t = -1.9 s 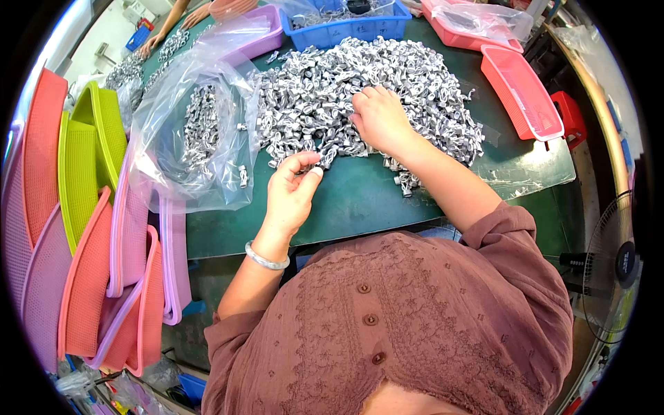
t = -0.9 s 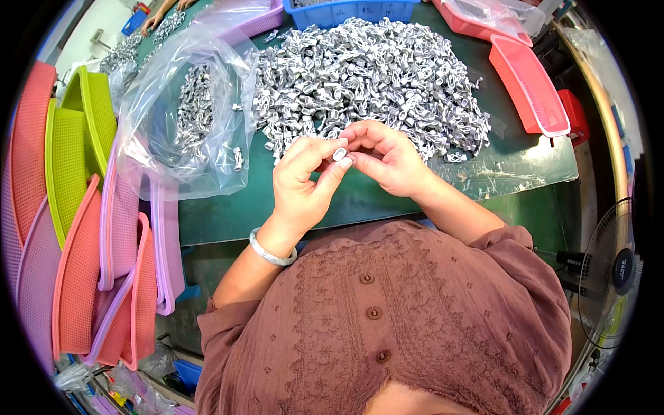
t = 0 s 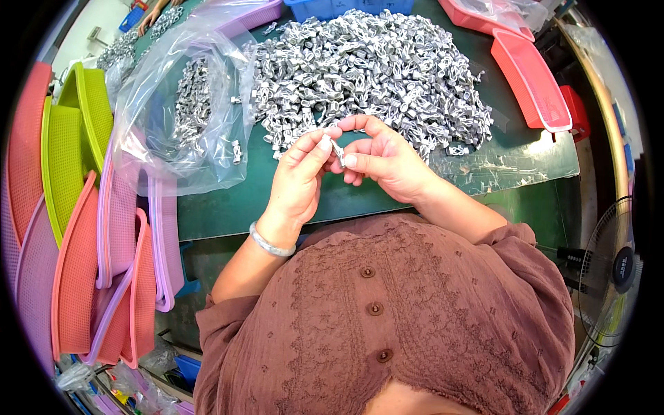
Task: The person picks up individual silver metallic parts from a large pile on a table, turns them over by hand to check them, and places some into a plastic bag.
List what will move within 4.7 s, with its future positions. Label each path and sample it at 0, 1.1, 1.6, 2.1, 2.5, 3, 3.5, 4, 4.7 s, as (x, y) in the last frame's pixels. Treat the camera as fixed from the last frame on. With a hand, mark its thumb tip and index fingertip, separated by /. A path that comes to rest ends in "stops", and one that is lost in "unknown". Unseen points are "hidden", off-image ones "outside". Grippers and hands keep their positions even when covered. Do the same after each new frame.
small silver metal part: (337, 151) (314, 181) (320, 166) (320, 171) (320, 175) (321, 180) (318, 188) hidden hidden
small silver metal part: hidden (351, 101) (342, 147) (338, 155) (341, 153) (337, 155) (322, 161) (316, 152) hidden
small silver metal part: hidden hidden hidden hidden hidden hidden hidden (341, 129) (331, 155)
left hand: (325, 140)/(336, 133) (320, 146)/(327, 143) (346, 156)/(348, 136) (330, 146)/(334, 155) (324, 144)/(335, 150) (323, 146)/(339, 148) (318, 154)/(331, 151) (337, 146)/(333, 132) (320, 141)/(326, 155)
right hand: (350, 157)/(340, 130) (355, 105)/(358, 97) (355, 158)/(356, 149) (362, 152)/(353, 145) (360, 153)/(351, 147) (347, 166)/(348, 148) (342, 101)/(341, 92) (357, 134)/(355, 126) (360, 153)/(346, 142)

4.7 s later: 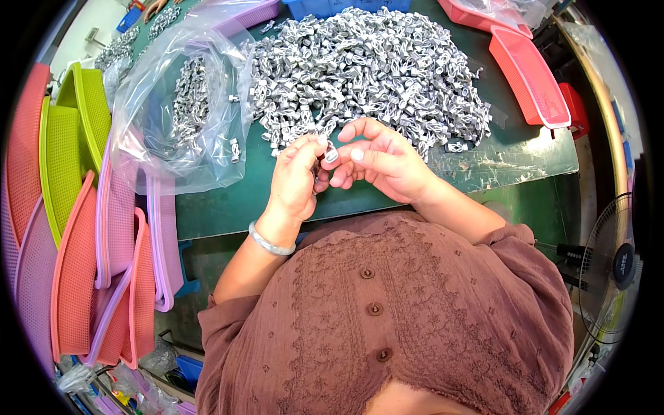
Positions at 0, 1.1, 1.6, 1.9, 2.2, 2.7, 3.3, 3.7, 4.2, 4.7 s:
small silver metal part: (329, 151) (331, 155) (318, 163) hidden hidden hidden hidden hidden hidden hidden
small silver metal part: hidden hidden hidden hidden hidden (338, 137) (332, 149) (337, 151) (318, 169) hidden
left hand: (318, 138)/(324, 152) (316, 144)/(328, 147) (307, 148)/(321, 146) (323, 155)/(323, 148) (320, 155)/(322, 150) (343, 149)/(338, 133) (323, 138)/(329, 149) (324, 138)/(339, 140) (310, 141)/(322, 155) (311, 148)/(319, 139)
right hand: (358, 149)/(344, 138) (343, 167)/(339, 138) (340, 109)/(335, 103) (339, 113)/(337, 107) (344, 104)/(344, 99) (346, 138)/(342, 141) (356, 137)/(344, 139) (341, 167)/(345, 142) (350, 117)/(352, 107) (330, 103)/(323, 92)

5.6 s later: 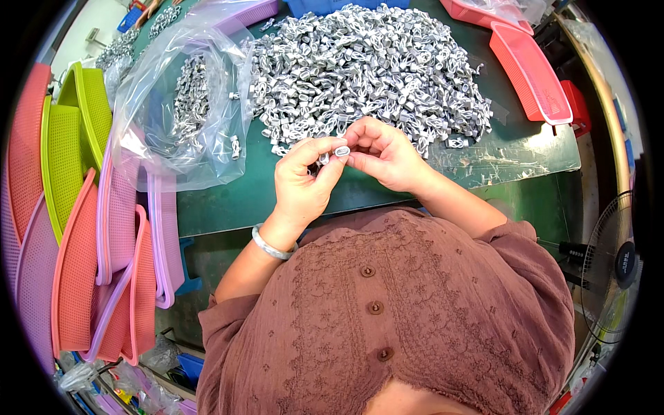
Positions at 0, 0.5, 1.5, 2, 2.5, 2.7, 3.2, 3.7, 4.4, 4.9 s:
small silver metal part: (341, 151) (337, 150) (268, 132) hidden hidden hidden hidden hidden hidden hidden
small silver metal part: hidden hidden hidden hidden (317, 113) (319, 131) (329, 145) (328, 151) (320, 157) (302, 176)
left hand: (340, 153)/(340, 141) (328, 139)/(335, 152) (247, 119)/(263, 120) (195, 95)/(186, 89) (296, 132)/(290, 115) (321, 145)/(311, 120) (326, 142)/(326, 138) (321, 138)/(325, 148) (304, 141)/(314, 130) (300, 148)/(309, 144)
right hand: (349, 158)/(346, 143) (359, 143)/(346, 136) (352, 155)/(348, 145) (344, 123)/(341, 111) (325, 115)/(324, 111) (330, 133)/(325, 128) (342, 146)/(334, 137) (350, 141)/(336, 134) (340, 162)/(336, 134) (330, 138)/(327, 127)

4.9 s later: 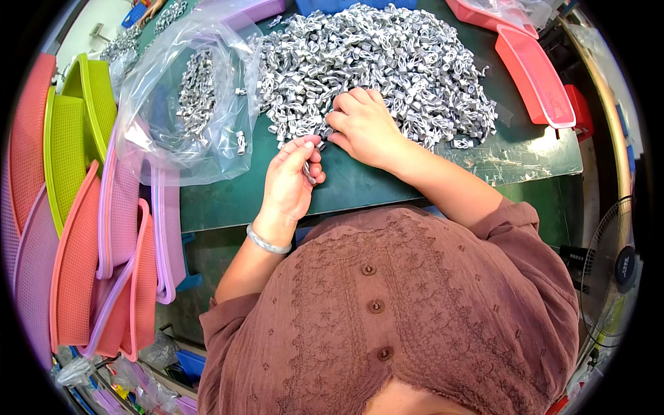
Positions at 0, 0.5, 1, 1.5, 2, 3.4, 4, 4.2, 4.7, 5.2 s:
small silver metal part: (308, 172) (316, 175) (320, 175) (323, 175) (328, 176) hidden hidden hidden hidden hidden
small silver metal part: hidden (346, 130) (339, 147) (347, 153) (342, 149) (299, 160) hidden hidden hidden hidden
small silver metal part: hidden hidden hidden hidden hidden (322, 135) (329, 150) (329, 149) (335, 150) (295, 172)
left hand: (307, 144)/(316, 141) (318, 142)/(329, 143) (339, 148)/(344, 135) (345, 153)/(348, 142) (332, 141)/(338, 154) (321, 154)/(315, 141) (323, 137)/(328, 148) (324, 140)/(329, 151) (319, 136)/(336, 134) (286, 148)/(294, 155)
right hand: (337, 136)/(334, 124) (348, 132)/(347, 122) (352, 164)/(349, 146) (356, 157)/(349, 135) (370, 145)/(350, 129) (334, 133)/(332, 127) (355, 138)/(339, 130) (357, 137)/(340, 130) (345, 159)/(337, 125) (340, 136)/(336, 124)

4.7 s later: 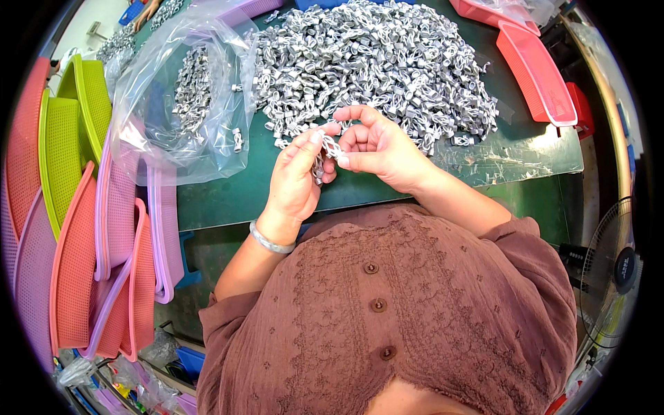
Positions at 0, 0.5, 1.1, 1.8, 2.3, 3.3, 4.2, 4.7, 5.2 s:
small silver metal part: (332, 147) (292, 170) hidden hidden hidden hidden hidden hidden hidden
small silver metal part: hidden hidden (315, 121) (320, 146) (326, 144) hidden hidden hidden hidden
left hand: (316, 134)/(334, 131) (282, 145)/(291, 152) (307, 146)/(303, 135) (313, 132)/(318, 145) (310, 131)/(329, 130) (235, 122)/(232, 111) (328, 149)/(333, 131) (313, 138)/(325, 132) (308, 137)/(318, 120)
right hand: (343, 157)/(334, 121) (338, 132)/(334, 121) (324, 124)/(320, 117) (344, 134)/(328, 127) (334, 153)/(328, 121) (316, 148)/(317, 137) (338, 154)/(334, 135) (342, 156)/(332, 134) (335, 151)/(334, 126)

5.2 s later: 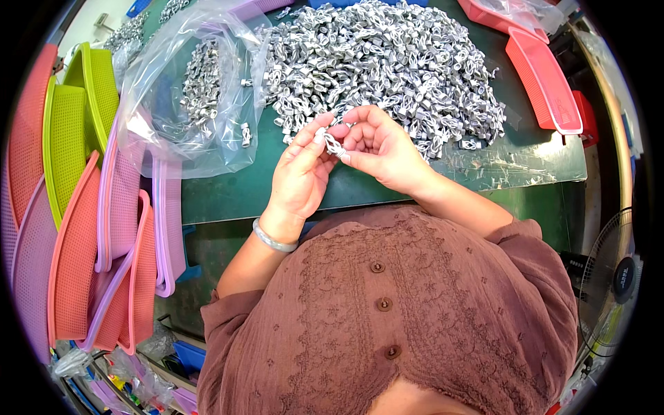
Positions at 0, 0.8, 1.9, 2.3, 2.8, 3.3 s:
small silver metal part: (333, 144) hidden (318, 169) (314, 148) (285, 163) hidden
small silver metal part: hidden hidden (333, 145) (335, 141) (295, 158) hidden
left hand: (318, 134)/(328, 118) (317, 147)/(318, 141) (326, 139)/(338, 137) (329, 142)/(332, 119) (282, 142)/(287, 130) (312, 148)/(317, 146)
right hand: (345, 150)/(345, 124) (346, 148)/(348, 142) (357, 143)/(342, 138) (350, 154)/(346, 127) (338, 159)/(339, 139) (336, 154)/(332, 143)

